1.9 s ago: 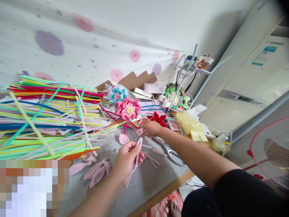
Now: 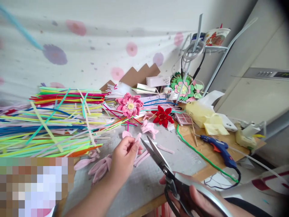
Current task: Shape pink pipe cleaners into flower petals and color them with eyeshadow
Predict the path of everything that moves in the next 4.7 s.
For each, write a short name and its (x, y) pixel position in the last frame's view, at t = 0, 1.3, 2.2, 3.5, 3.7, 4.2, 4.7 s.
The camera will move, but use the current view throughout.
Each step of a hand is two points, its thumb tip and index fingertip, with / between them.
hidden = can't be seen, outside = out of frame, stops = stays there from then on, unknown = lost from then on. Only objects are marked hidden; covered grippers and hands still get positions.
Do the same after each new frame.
large metal scissors: (171, 176) (197, 156) (188, 147) stops
short folded pink pipe cleaner: (137, 145) (140, 142) (125, 134) (119, 134) stops
pink pipe cleaner: hidden hidden hidden hidden hidden (133, 87) (189, 60)
left hand: (140, 142)/(139, 146) (143, 143)/(142, 148) (128, 132)/(130, 138) (124, 132)/(127, 139) (124, 132)/(126, 140) (123, 132)/(126, 139) (126, 132)/(128, 139)
right hand: (192, 185)/(165, 182) (190, 163)/(188, 152) (156, 104)/(156, 102) (137, 111)/(137, 108) (137, 109)/(137, 107) (136, 93)/(137, 93) (167, 74)/(163, 77)

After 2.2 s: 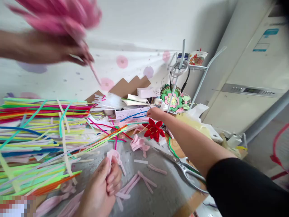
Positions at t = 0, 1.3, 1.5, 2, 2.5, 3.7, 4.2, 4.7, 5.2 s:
short folded pink pipe cleaner: (110, 160) (103, 159) (103, 160) (103, 160) (102, 161) (110, 163) (108, 166) (108, 164) (106, 161)
pink pipe cleaner: hidden hidden hidden (124, 100) (178, 84) (143, 179) (130, 185) (127, 176) (131, 169)
left hand: (113, 158)/(116, 164) (109, 157)/(113, 165) (110, 157)/(112, 165) (108, 157)/(111, 165) (111, 158)/(114, 166) (121, 164)/(124, 159) (121, 164)/(124, 158) (122, 164)/(121, 167) (120, 161)/(115, 164)
right hand: (147, 117)/(147, 115) (128, 123)/(128, 121) (127, 122)/(127, 120) (126, 106)/(127, 105) (157, 95)/(152, 97) (141, 173)/(138, 176) (132, 181)/(136, 197) (132, 190)/(135, 202) (147, 181)/(144, 169)

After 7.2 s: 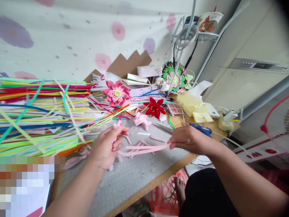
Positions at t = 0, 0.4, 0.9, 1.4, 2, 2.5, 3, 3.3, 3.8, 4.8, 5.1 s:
large metal scissors: (169, 130) (169, 130) (181, 137) (177, 151) (170, 153) (172, 153) (184, 145) (190, 141) (186, 132) stops
short folded pink pipe cleaner: (117, 128) (142, 154) (128, 137) (132, 140) (135, 143) (136, 142) (139, 143) (142, 146) (121, 130) (110, 135) (111, 132)
pink pipe cleaner: (145, 149) (145, 162) (139, 153) (132, 153) (134, 157) (133, 158) (137, 158) (138, 163) (127, 141) (154, 121) (153, 126)
pink pipe cleaner piece: hidden hidden hidden hidden hidden hidden hidden (148, 149) (132, 152) (162, 126) (160, 130)
left hand: (125, 130)/(130, 132) (153, 159)/(149, 168) (139, 140)/(133, 143) (138, 143)/(137, 143) (143, 144)/(139, 149) (144, 144)/(137, 150) (147, 145)/(139, 152) (149, 147)/(141, 152) (134, 132)/(129, 133) (114, 124)/(113, 122) (112, 125)/(110, 119)
right hand: (169, 148)/(169, 150) (159, 146)/(152, 134) (189, 140)/(182, 130) (195, 163)/(169, 157) (185, 159)/(161, 165) (190, 157)/(169, 173) unknown

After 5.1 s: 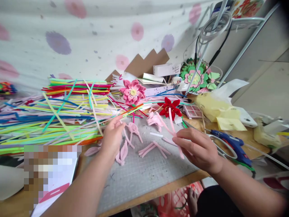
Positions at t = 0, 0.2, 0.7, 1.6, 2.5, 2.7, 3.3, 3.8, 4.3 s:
pink pipe cleaner: (166, 127) (160, 137) (148, 141) (146, 131) (149, 130) (147, 141) (154, 144) (152, 146) (152, 143)
pink pipe cleaner piece: (175, 133) (169, 143) (157, 144) (152, 142) (154, 150) (155, 142) (149, 155) stops
left hand: (126, 122)/(124, 116) (143, 132)/(145, 131) (156, 147)/(153, 147) (145, 135)/(144, 133) (149, 137)/(152, 135) (144, 132)/(146, 132) (154, 144)/(155, 147) (150, 141)/(149, 148) (149, 140)/(146, 148)
right hand: (180, 145)/(172, 142) (177, 157)/(167, 153) (157, 160)/(152, 158) (164, 146)/(153, 144) (167, 145)/(157, 140) (160, 158)/(149, 157) (157, 147)/(157, 153) (154, 149)/(152, 144) (158, 147)/(156, 141)

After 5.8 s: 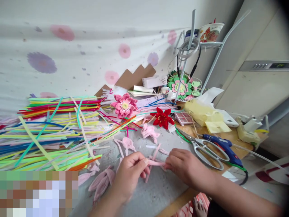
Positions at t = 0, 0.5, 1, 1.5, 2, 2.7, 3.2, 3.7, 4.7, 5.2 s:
pink pipe cleaner: (156, 163) (161, 192) (142, 157) hidden hidden hidden hidden (147, 169) stops
pink pipe cleaner piece: (154, 157) (154, 157) (152, 164) (161, 172) (153, 161) (149, 159) (152, 157) (151, 156) (139, 155) (141, 157)
left hand: (148, 158)/(147, 169) (164, 187)/(165, 191) (144, 160)/(142, 165) (149, 155)/(151, 161) (153, 160)/(152, 165) (149, 155)/(149, 164) (147, 152)/(147, 160) (147, 155)/(147, 160) (141, 158)/(140, 158) (140, 154)/(142, 157)
right hand: (165, 163)/(169, 168) (169, 182)/(169, 186) (157, 158)/(154, 158) (160, 162)/(155, 166) (160, 163)/(156, 168) (156, 168)/(151, 157) (157, 159)/(156, 156) (156, 160)/(156, 159) (165, 152)/(162, 147) (150, 139)/(140, 126)

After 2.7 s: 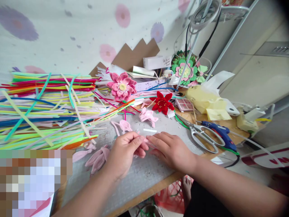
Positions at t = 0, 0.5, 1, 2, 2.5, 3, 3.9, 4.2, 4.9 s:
pink pipe cleaner piece: (145, 140) (148, 139) (147, 138) (136, 137) (137, 139) (137, 140) stops
bunch of pink petals: (148, 116) (148, 116) (148, 116) (148, 116) (144, 115) (145, 127) (163, 124) stops
pink pipe cleaner petal: hidden hidden hidden hidden hidden (145, 135) (140, 124) (149, 131) (151, 140)
left hand: (145, 137)/(145, 145) (143, 134)/(143, 141) (143, 136)/(143, 142) (137, 140)/(137, 140) (136, 136)/(138, 140) (139, 131)/(141, 130) (138, 131)/(135, 134) (147, 138)/(147, 139) (155, 150)/(156, 162)
right hand: (152, 149)/(147, 139) (153, 141)/(152, 139) (153, 142)/(152, 141) (162, 136)/(159, 131) (148, 123)/(138, 109) (146, 131)/(139, 125) (167, 116)/(160, 110) (149, 128)/(148, 125) (150, 129)/(148, 125)

